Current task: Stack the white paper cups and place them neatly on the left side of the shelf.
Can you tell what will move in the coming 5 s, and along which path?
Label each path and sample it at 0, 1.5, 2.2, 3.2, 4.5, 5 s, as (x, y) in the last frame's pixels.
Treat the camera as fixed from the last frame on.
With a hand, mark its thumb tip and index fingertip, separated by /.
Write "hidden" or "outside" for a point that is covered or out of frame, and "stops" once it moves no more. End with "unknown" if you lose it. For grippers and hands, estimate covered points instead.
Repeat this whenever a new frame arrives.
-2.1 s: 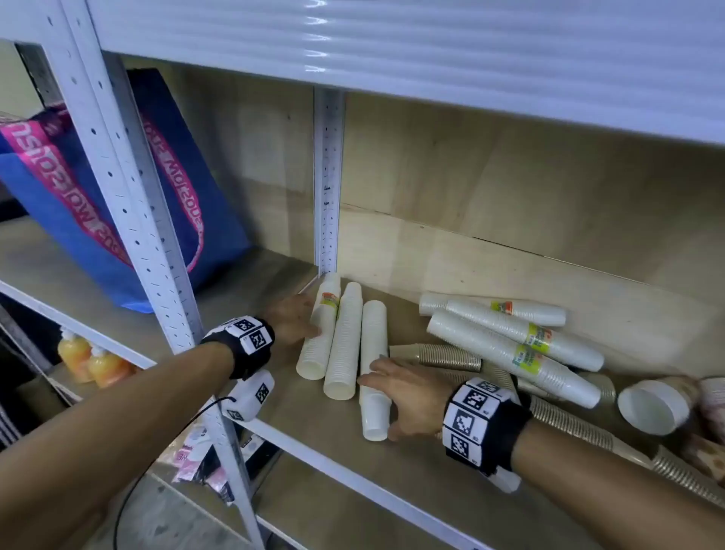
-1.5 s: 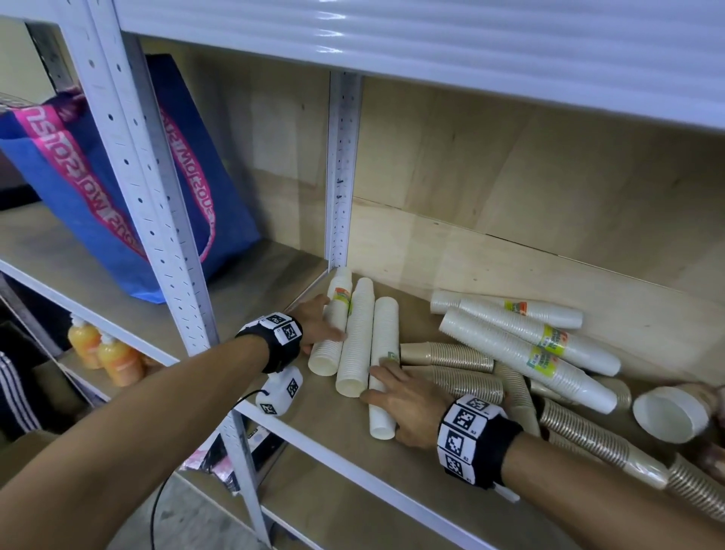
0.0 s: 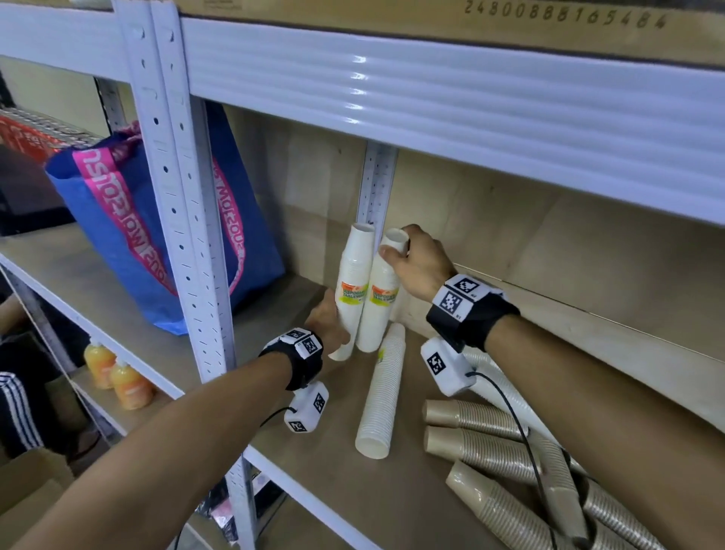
white paper cup stack: (352, 290) (382, 325) stops
white paper cup stack: (382, 390) (382, 390) (396, 393) (418, 337) (384, 323) (387, 325)
white paper cup stack: (382, 291) (395, 244) stops
white paper cup stack: (510, 397) (510, 397) (562, 427) (549, 375) (420, 333) (421, 333)
left hand: (347, 338)/(341, 305) (369, 362)/(345, 328) (418, 409)/(384, 387) (421, 375)/(408, 336) (397, 334)/(384, 295) (408, 283)/(402, 258)
right hand: (383, 244)/(395, 237) (453, 306)/(465, 283) (592, 462)/(588, 419) (575, 354)/(581, 330) (422, 276)/(432, 261) (432, 279)/(428, 268)

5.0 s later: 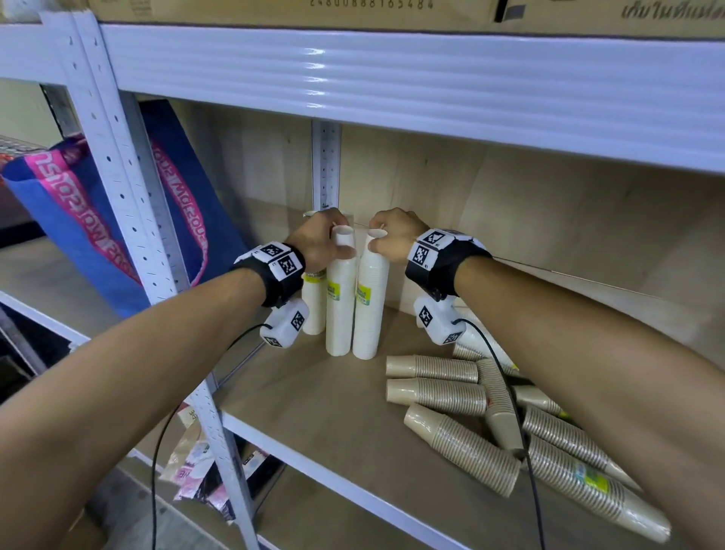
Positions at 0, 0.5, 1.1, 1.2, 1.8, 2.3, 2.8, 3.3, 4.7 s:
white paper cup stack: (341, 291) (340, 292) (339, 293) (337, 292) (308, 289) (319, 284) stops
white paper cup stack: (370, 295) (369, 296) (369, 295) (365, 294) (335, 289) (351, 283) stops
white paper cup stack: (517, 348) (517, 348) (517, 348) (517, 348) (517, 348) (517, 348) (517, 348) (533, 350) (470, 271)
white paper cup stack: (497, 320) (497, 320) (497, 320) (497, 320) (497, 320) (497, 320) (497, 320) (529, 318) (517, 294)
left hand: (354, 251)/(348, 230) (353, 240)/(349, 225) (357, 240)/(354, 230) (352, 239)/(350, 230) (324, 237)/(319, 228) (345, 188)/(340, 179) (462, 253)/(458, 239) (505, 343)/(511, 319) (438, 302)/(446, 271)
right hand: (374, 244)/(371, 236) (368, 244)/(367, 234) (372, 241)/(366, 228) (368, 241)/(363, 226) (341, 240)/(336, 229) (381, 216)/(381, 194) (500, 273)/(503, 252) (546, 329)/(547, 300) (533, 272)/(535, 253)

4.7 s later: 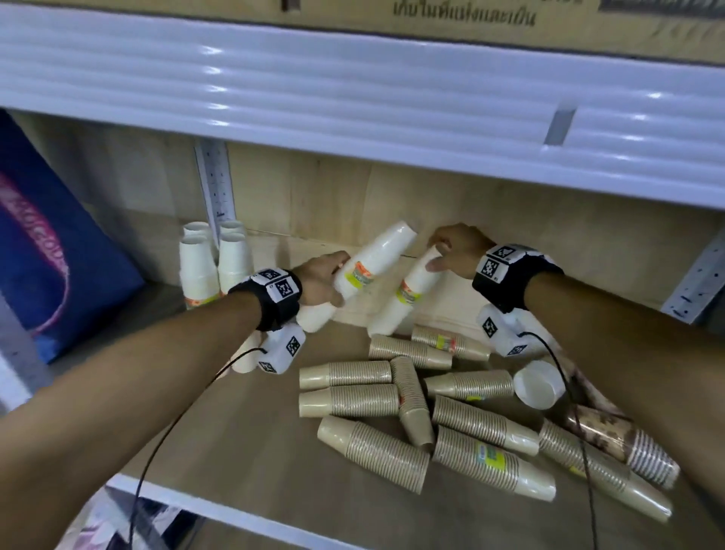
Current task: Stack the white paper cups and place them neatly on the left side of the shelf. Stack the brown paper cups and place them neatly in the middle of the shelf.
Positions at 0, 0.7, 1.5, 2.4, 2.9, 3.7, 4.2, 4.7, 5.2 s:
white paper cup stack: (357, 276) (319, 288) (310, 294) (311, 290) (254, 318) (179, 339) (180, 325) stops
white paper cup stack: (408, 293) (339, 296) (329, 299) (326, 295) (269, 331) (144, 396) (92, 410) (89, 461) (89, 461)
left hand: (342, 307)/(349, 275) (324, 319)/(319, 285) (326, 245)/(313, 230) (322, 239)/(319, 230) (262, 253)/(267, 240) (173, 282)/(185, 262) (195, 233)/(194, 218) (297, 279)/(303, 265) (317, 395)/(330, 379)
right hand: (428, 268)/(429, 249) (345, 257)/(344, 228) (327, 251)/(343, 238) (329, 243)/(339, 228) (271, 243)/(291, 232) (191, 285)/(212, 258) (199, 271)/(218, 243) (305, 320)/(319, 301) (331, 432)/(342, 414)

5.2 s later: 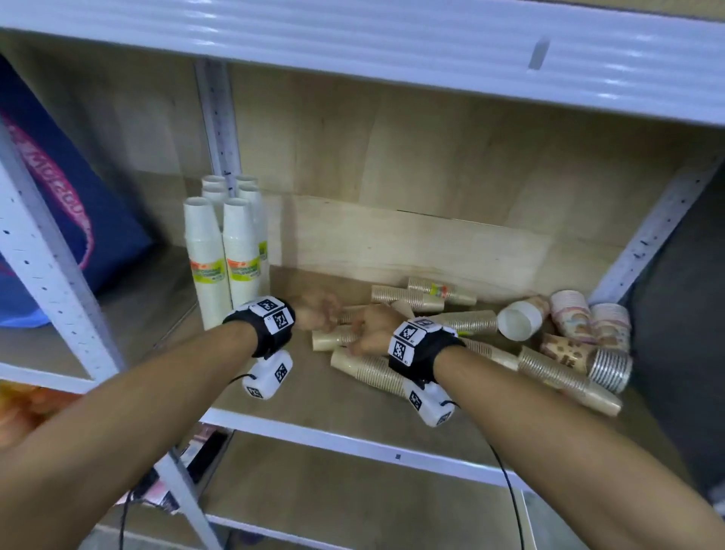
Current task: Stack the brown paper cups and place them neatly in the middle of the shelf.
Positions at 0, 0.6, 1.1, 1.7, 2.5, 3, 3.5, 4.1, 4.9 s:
brown paper cup stack: (336, 337) (359, 335) (344, 304) (337, 250) (321, 264) (321, 265) (319, 265) (316, 266) (307, 249)
brown paper cup stack: (372, 373) (368, 377) (380, 351) (371, 250) (344, 260) (343, 265) (341, 264) (339, 263) (331, 250)
left hand: (330, 328)/(341, 316) (329, 355)/(336, 328) (338, 313)/(342, 295) (340, 222)/(344, 203) (324, 246)/(328, 233) (324, 243)/(328, 235) (326, 244)/(321, 234) (325, 248)/(321, 235) (350, 233)/(350, 215)
right hand: (346, 354)/(354, 342) (344, 386)/(354, 365) (356, 350)/(359, 334) (362, 240)/(368, 219) (341, 255)/(343, 237) (332, 254)/(339, 243) (334, 253)/(338, 241) (333, 249)/(338, 235) (368, 258)/(376, 242)

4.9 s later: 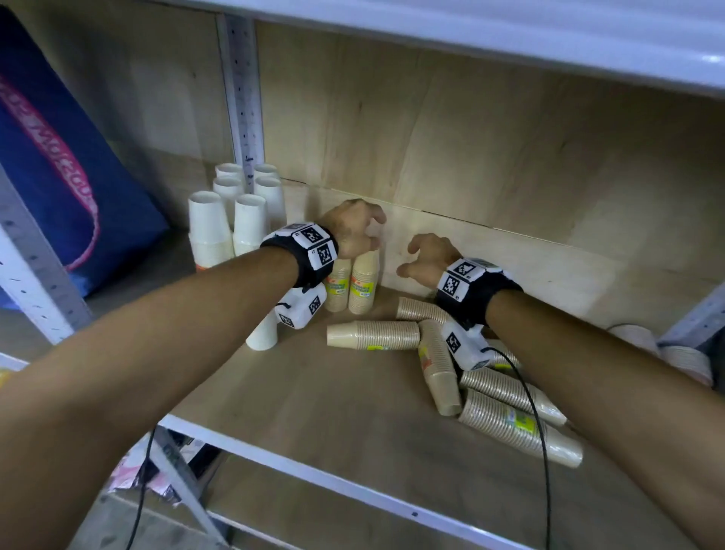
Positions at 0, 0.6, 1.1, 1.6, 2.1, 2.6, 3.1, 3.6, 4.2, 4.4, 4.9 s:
brown paper cup stack: (373, 335) (368, 339) (371, 337) (371, 336) (371, 316) (384, 335) (386, 333) (387, 332) (341, 301) (331, 301) (327, 299)
brown paper cup stack: (438, 366) (433, 371) (426, 361) (426, 359) (427, 338) (418, 343) (418, 340) (419, 341) (377, 309) (362, 305) (357, 301)
left hand: (380, 240)/(382, 218) (383, 330)/(390, 306) (359, 346)/(372, 316) (356, 343)/(369, 316) (380, 306)/(390, 285) (403, 307)/(413, 281) (407, 295)/(408, 276) (409, 292)/(409, 275) (351, 260)/(362, 255) (339, 263)/(348, 258) (350, 252)/(353, 241)
right hand: (399, 271)/(410, 251) (419, 350)/(440, 336) (423, 378)/(441, 349) (425, 383)/(437, 345) (444, 316)/(443, 304) (425, 315)/(422, 294) (423, 303)/(420, 288) (419, 302)/(419, 295) (383, 277)/(385, 276) (366, 275)/(369, 274) (367, 271)/(373, 253)

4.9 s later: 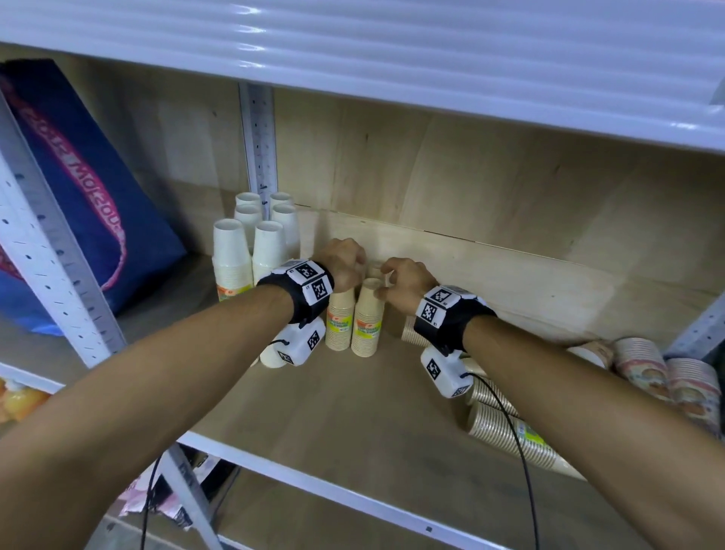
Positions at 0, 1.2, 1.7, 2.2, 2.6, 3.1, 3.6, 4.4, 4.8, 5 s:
brown paper cup stack: (340, 316) (349, 300) (349, 300) (349, 300) (349, 300) (349, 300) (349, 300) hidden hidden hidden
brown paper cup stack: (368, 318) (399, 326) stops
brown paper cup stack: (534, 410) (534, 410) (529, 408) (530, 385) (482, 340) (416, 342) (410, 351) stops
brown paper cup stack: (523, 439) (523, 439) (527, 442) (528, 429) (506, 389) (451, 358) (444, 359) stops
left hand: (359, 271)/(362, 261) (531, 406)/(544, 388) (512, 416)/(535, 390) (511, 398)/(536, 371) (471, 360)/(482, 320) (412, 361)/(421, 317) (413, 352)/(419, 312) (424, 326)/(431, 306) (428, 327)/(431, 308) (427, 324)/(425, 309)
right hand: (376, 290)/(382, 272) (560, 447)/(571, 432) (539, 471)/(540, 442) (547, 448)/(552, 417) (514, 377)/(517, 355) (451, 345)/(456, 323) (437, 335)/(447, 320) (438, 325)/(449, 309) (435, 326)/(449, 309) (443, 329)/(446, 320)

